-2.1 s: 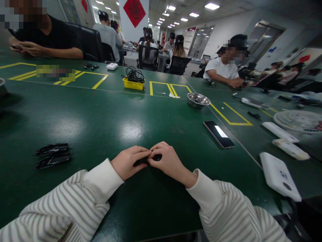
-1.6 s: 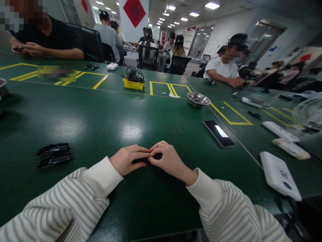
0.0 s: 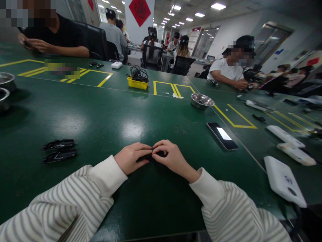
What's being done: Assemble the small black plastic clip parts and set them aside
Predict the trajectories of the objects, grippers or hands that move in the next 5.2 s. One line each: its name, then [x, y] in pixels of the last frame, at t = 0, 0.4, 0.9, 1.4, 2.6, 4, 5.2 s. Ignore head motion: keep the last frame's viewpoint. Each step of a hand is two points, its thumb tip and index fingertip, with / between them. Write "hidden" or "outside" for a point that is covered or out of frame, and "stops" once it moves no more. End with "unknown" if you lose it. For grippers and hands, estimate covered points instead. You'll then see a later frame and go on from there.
black plastic clip: [153, 155] [153, 156] [152, 157] [155, 170] [152, 153] [195, 148] [211, 140]
left hand: [148, 159]/[154, 153] [148, 159]/[154, 153] [148, 161]/[153, 155] [151, 174]/[157, 167] [147, 158]/[152, 152] [186, 152]/[193, 143] [128, 135]/[121, 123]
right hand: [154, 155]/[152, 156] [154, 156]/[153, 157] [156, 150]/[156, 151] [156, 150]/[156, 148] [153, 153]/[152, 153] [195, 151]/[194, 144] [172, 141]/[168, 138]

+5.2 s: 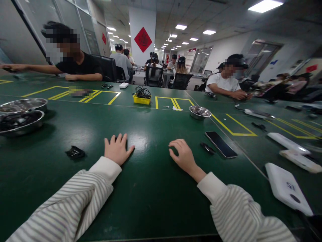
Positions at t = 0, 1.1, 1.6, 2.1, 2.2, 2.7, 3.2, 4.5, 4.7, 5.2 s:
black plastic clip: hidden [158, 147] [149, 145] [154, 164] [154, 163] [154, 160] [154, 161] [157, 163] [157, 160] [156, 160]
left hand: [133, 145]/[127, 135] [155, 147]/[157, 140] [151, 148]/[151, 141] [152, 166]/[157, 157] [152, 166]/[157, 157] [151, 166]/[157, 157] [152, 164]/[158, 157] [153, 166]/[160, 161] [152, 164]/[159, 159] [152, 163]/[159, 157]
right hand: [172, 150]/[168, 147] [156, 154]/[156, 144] [161, 149]/[160, 146] [172, 157]/[172, 159] [174, 159]/[173, 160] [156, 161]/[156, 162] [156, 162]/[155, 162] [169, 155]/[168, 156] [161, 157]/[160, 158] [158, 160]/[156, 161]

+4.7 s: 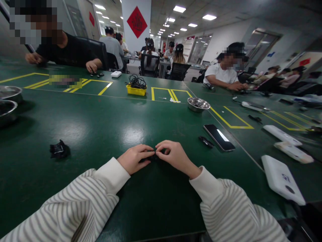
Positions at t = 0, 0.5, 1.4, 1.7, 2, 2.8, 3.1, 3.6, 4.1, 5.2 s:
black plastic clip: [154, 156] [152, 155] [155, 160] [155, 160] [152, 154] [152, 154] [152, 154] [153, 154] [170, 151] [203, 144]
black plastic clip: [60, 150] [60, 150] [60, 150] [60, 150] [60, 150] [60, 150] [60, 150] [60, 150] [60, 150] [51, 148]
left hand: [149, 160]/[156, 154] [149, 158]/[156, 152] [151, 164]/[157, 158] [152, 164]/[157, 158] [148, 159]/[153, 152] [148, 159]/[153, 153] [148, 159]/[153, 153] [149, 158]/[154, 152] [167, 156]/[171, 151] [97, 145]/[94, 133]
right hand: [158, 153]/[157, 154] [155, 155]/[153, 156] [156, 146]/[156, 146] [160, 147]/[159, 149] [164, 146]/[162, 147] [156, 154]/[155, 155] [155, 157]/[155, 156] [156, 158]/[154, 155] [174, 156]/[172, 154] [201, 148]/[204, 142]

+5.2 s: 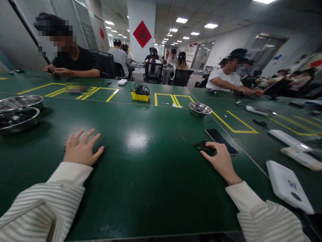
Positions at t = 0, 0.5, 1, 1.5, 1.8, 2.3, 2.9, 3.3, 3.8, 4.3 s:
black plastic clip: [67, 148] [126, 144] [153, 158] [152, 156] [152, 151] [155, 152] [144, 149] [150, 163] stops
left hand: [104, 147]/[102, 136] [131, 154]/[134, 144] [150, 167]/[162, 152] [147, 159]/[152, 150] [148, 153]/[151, 148] [161, 158]/[162, 149] [146, 155]/[143, 145] [149, 169]/[150, 158] [149, 171]/[152, 162] [150, 172]/[152, 162]
right hand: [203, 152]/[206, 146] [181, 150]/[178, 150] [157, 153]/[155, 147] [157, 163]/[155, 150] [159, 159]/[157, 146] [154, 154]/[153, 143] [163, 157]/[162, 152] [169, 157]/[168, 157] [158, 159]/[157, 160] [154, 166]/[153, 167]

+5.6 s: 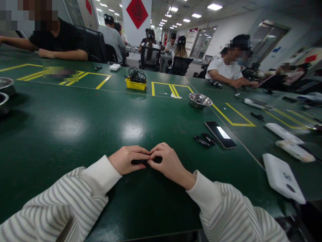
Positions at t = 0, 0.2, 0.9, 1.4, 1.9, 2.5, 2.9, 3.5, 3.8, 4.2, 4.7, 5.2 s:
black plastic clip: [147, 160] [148, 161] [148, 160] [148, 158] [148, 158] [144, 151] [146, 152] [148, 153] [148, 153] [148, 153] [161, 153] [215, 153]
left hand: [145, 165]/[153, 159] [146, 165]/[153, 160] [145, 162]/[152, 156] [145, 163]/[152, 156] [145, 162]/[151, 156] [142, 155]/[147, 149] [142, 156]/[148, 150] [145, 160]/[150, 153] [145, 160]/[150, 153] [145, 158]/[150, 152] [154, 155]/[159, 150] [195, 153]/[202, 149]
right hand: [149, 161]/[150, 162] [156, 152]/[156, 152] [166, 152]/[165, 153] [152, 159]/[151, 159] [152, 159]/[150, 160] [161, 154]/[161, 153] [163, 158]/[162, 160] [153, 153]/[153, 155] [153, 154]/[152, 156] [153, 156]/[152, 155] [163, 156]/[160, 152] [202, 156]/[203, 151]

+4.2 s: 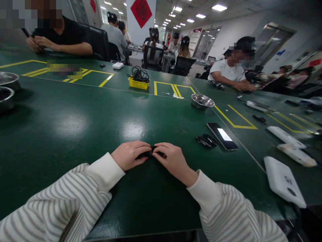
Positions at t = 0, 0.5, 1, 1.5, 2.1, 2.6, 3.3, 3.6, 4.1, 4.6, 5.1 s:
black plastic clip: [210, 139] [210, 139] [210, 139] [210, 139] [201, 130] [175, 127] [187, 127] [174, 138] [152, 147] [152, 145] [143, 151]
black plastic clip: [151, 152] [164, 152] [219, 154] [221, 148] [215, 144] stops
left hand: [147, 157]/[152, 151] [156, 155]/[161, 149] [196, 154]/[203, 150] [182, 164]/[192, 154] [154, 160]/[163, 152] [155, 162]/[163, 153] [155, 161]/[163, 153] [150, 154]/[157, 143] [148, 151]/[150, 138] [151, 148]/[154, 136] [146, 154]/[150, 144]
right hand: [154, 155]/[153, 154] [165, 155]/[162, 152] [203, 156]/[204, 152] [212, 152]/[212, 151] [202, 131]/[201, 132] [174, 129]/[174, 130] [186, 130]/[185, 130] [172, 142]/[172, 140] [155, 154]/[153, 143] [155, 152]/[153, 140] [159, 151]/[158, 150]

